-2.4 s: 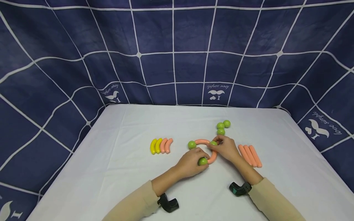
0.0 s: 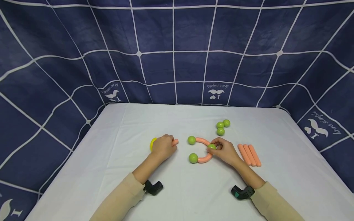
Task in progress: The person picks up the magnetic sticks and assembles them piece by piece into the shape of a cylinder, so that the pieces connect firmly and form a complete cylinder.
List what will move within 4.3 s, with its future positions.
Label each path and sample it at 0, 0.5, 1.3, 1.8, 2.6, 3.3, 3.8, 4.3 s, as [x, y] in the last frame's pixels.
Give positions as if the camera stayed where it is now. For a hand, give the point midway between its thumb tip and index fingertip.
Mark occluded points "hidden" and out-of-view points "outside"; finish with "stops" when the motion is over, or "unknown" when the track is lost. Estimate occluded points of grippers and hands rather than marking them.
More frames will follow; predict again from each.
curved pink magnetic stick: [174, 142] [182, 144] [184, 145] [184, 145] [185, 153] [188, 156] stops
left hand: [171, 147] [181, 147] [184, 146] [184, 145] [184, 146] [187, 144] stops
right hand: [208, 148] [208, 148] [207, 151] [206, 154] [207, 150] [208, 147] [212, 148] [236, 146]

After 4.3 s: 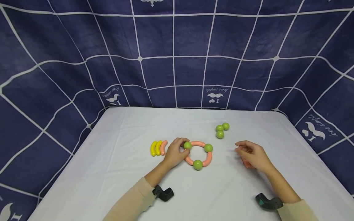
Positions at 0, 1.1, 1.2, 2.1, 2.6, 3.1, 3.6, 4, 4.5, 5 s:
straight pink magnetic stick: hidden [255, 159] [255, 160] [257, 157] [241, 152] [222, 150] [207, 152] [200, 154] stops
right hand: [235, 148] [251, 151] [251, 152] [253, 150] [237, 144] [218, 143] [206, 146] [201, 153] [199, 154] [201, 156]

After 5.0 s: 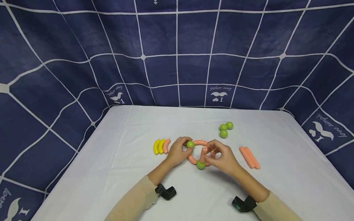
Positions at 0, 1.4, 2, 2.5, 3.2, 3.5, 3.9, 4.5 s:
curved pink magnetic stick: [191, 159] hidden [191, 145] [195, 140] stops
straight pink magnetic stick: [204, 155] [203, 154] [195, 149] [190, 144] [189, 138] stops
left hand: [190, 146] [201, 166] [195, 160] [190, 151] [189, 145] stops
right hand: [203, 155] [208, 148] [211, 152] [210, 156] [205, 160] [212, 158] [242, 151] [253, 154]

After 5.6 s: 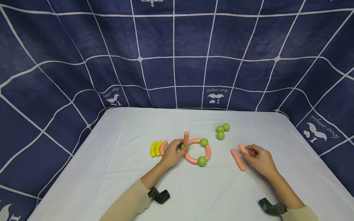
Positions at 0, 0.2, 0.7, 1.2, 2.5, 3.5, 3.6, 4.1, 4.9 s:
curved pink magnetic stick: [194, 141] [194, 141] [194, 141] [194, 141] [194, 141] [193, 141] [194, 141] [196, 142] [202, 144]
straight pink magnetic stick: [186, 138] [186, 138] [186, 138] [186, 138] [186, 138] [186, 139] [185, 139] [187, 137] [193, 134]
straight pink magnetic stick: [245, 152] [240, 149] [229, 149] [218, 148] [205, 151] [204, 151] [205, 151] [201, 153] [193, 153]
left hand: [185, 146] [185, 146] [185, 146] [185, 147] [185, 146] [203, 161] [205, 160] [202, 162] [192, 163]
right hand: [244, 153] [239, 150] [227, 147] [216, 147] [203, 154] [201, 143] [201, 143] [203, 146] [207, 153]

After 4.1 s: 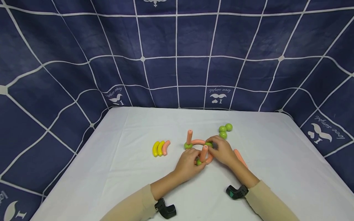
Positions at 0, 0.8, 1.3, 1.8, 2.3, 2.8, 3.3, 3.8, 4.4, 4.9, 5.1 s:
curved pink magnetic stick: [198, 142] [204, 144] [208, 146] [208, 147] [208, 149] [208, 149] [209, 153] stops
straight pink magnetic stick: [189, 137] [195, 134] [199, 132] [202, 132] [205, 133] stops
straight pink magnetic stick: [204, 153] [195, 153] [191, 149] [188, 144] [186, 141] stops
straight pink magnetic stick: [240, 158] [240, 158] [240, 158] [240, 158] [240, 158] [240, 158] [241, 161] [242, 163] [241, 161] [230, 159] [220, 157]
left hand: [204, 162] [194, 163] [190, 157] [186, 152] [186, 148] stops
right hand: [205, 146] [209, 153] [209, 157] [206, 160] [203, 162] [202, 163] [214, 158] [235, 153] [237, 158] [226, 154] [218, 152]

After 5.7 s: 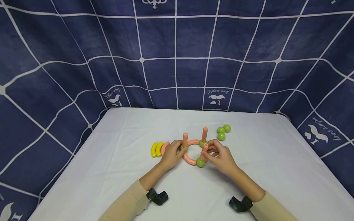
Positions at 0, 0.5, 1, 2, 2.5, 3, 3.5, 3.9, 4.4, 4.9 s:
straight pink magnetic stick: [205, 134] [205, 134] [204, 134] [205, 134] [206, 135] [210, 138] stops
left hand: [184, 147] [184, 147] [180, 152] [205, 160] [202, 162] [199, 164] stops
right hand: [203, 152] [200, 159] [200, 162] [203, 143] [203, 145] [206, 148] [217, 145] [226, 136] [221, 138] [226, 136]

